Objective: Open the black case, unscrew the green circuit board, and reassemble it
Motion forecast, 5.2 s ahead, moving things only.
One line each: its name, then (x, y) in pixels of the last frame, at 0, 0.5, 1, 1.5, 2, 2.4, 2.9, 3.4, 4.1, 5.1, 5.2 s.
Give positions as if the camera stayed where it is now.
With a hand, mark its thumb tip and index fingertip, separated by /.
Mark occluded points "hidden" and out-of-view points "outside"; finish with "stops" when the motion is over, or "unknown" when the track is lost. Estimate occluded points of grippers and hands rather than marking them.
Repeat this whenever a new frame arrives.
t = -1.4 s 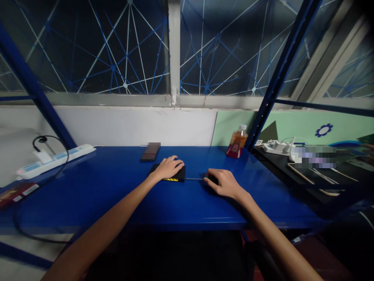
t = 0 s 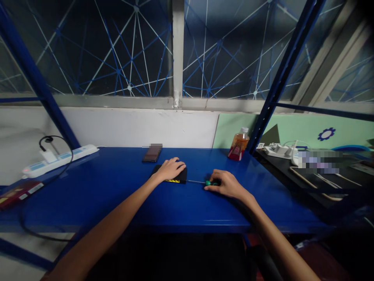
green and black screwdriver: (207, 183) (206, 181) (207, 181) (207, 183) (207, 183) (206, 180) (210, 175) (217, 167) stops
left hand: (185, 166)/(186, 165) (185, 165)/(185, 165) (185, 165)/(185, 165) (185, 166)/(185, 165) (185, 165)/(185, 165) (185, 166)/(185, 165) (190, 170)/(191, 171) (194, 169)/(198, 163) (185, 180)/(186, 172) (189, 177)/(184, 163) (188, 175)/(180, 162)
right hand: (206, 187)/(212, 183) (206, 184)/(211, 184) (206, 181)/(211, 185) (205, 187)/(210, 184) (204, 187)/(213, 185) (204, 181)/(212, 185) (209, 174)/(215, 181) (216, 166)/(221, 174) (216, 166)/(220, 174) stops

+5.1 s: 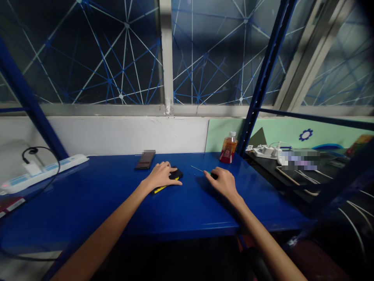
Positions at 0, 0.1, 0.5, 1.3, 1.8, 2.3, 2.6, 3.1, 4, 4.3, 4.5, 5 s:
green and black screwdriver: (207, 173) (208, 173) (208, 173) (205, 177) (205, 183) (203, 187) (203, 186) (202, 186) (199, 186) stops
left hand: (182, 182)/(178, 169) (181, 180)/(174, 168) (177, 174)/(175, 170) (169, 170)/(162, 171) (174, 171)/(172, 175) (173, 169)/(169, 175) stops
right hand: (207, 171)/(213, 181) (207, 171)/(213, 181) (207, 171)/(214, 181) (204, 176)/(211, 183) (203, 183)/(210, 189) (201, 187)/(207, 189) (201, 187)/(206, 189) (200, 187)/(206, 189) stops

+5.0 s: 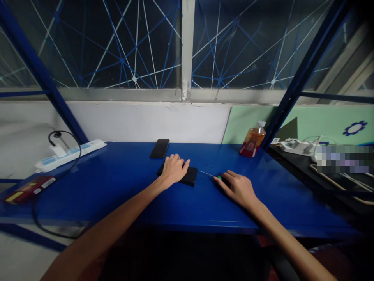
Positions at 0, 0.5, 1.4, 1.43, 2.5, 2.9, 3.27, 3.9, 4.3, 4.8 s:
left hand: (190, 161)/(183, 166) (190, 162)/(184, 166) (190, 162)/(185, 165) (190, 162)/(185, 165) (190, 162)/(185, 165) (190, 162)/(185, 165) (190, 162)/(185, 165) (186, 154)/(181, 146) (189, 156)/(189, 145) (198, 168)/(200, 162)

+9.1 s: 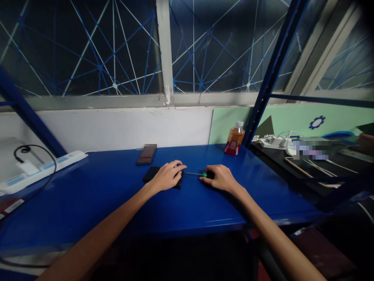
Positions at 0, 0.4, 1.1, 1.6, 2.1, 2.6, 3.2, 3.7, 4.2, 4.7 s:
green and black screwdriver: (203, 175) (204, 174) (215, 164) (208, 174) (205, 186) (205, 187) (205, 186) (205, 186) (204, 186) (202, 178)
left hand: (181, 171)/(188, 168) (183, 172)/(187, 170) (192, 167)/(191, 169) (178, 168)/(181, 166) (179, 169)/(182, 166) (180, 169)/(182, 167) (179, 169)/(181, 167) (180, 169)/(181, 167) (180, 167)/(180, 167) (179, 165)/(179, 166)
right hand: (202, 178)/(208, 177) (202, 177)/(209, 177) (212, 164)/(218, 168) (208, 175)/(214, 181) (204, 188)/(210, 190) (204, 188)/(209, 189) (204, 188)/(208, 189) (202, 190)/(208, 186) (202, 190)/(207, 186) (202, 179)/(204, 176)

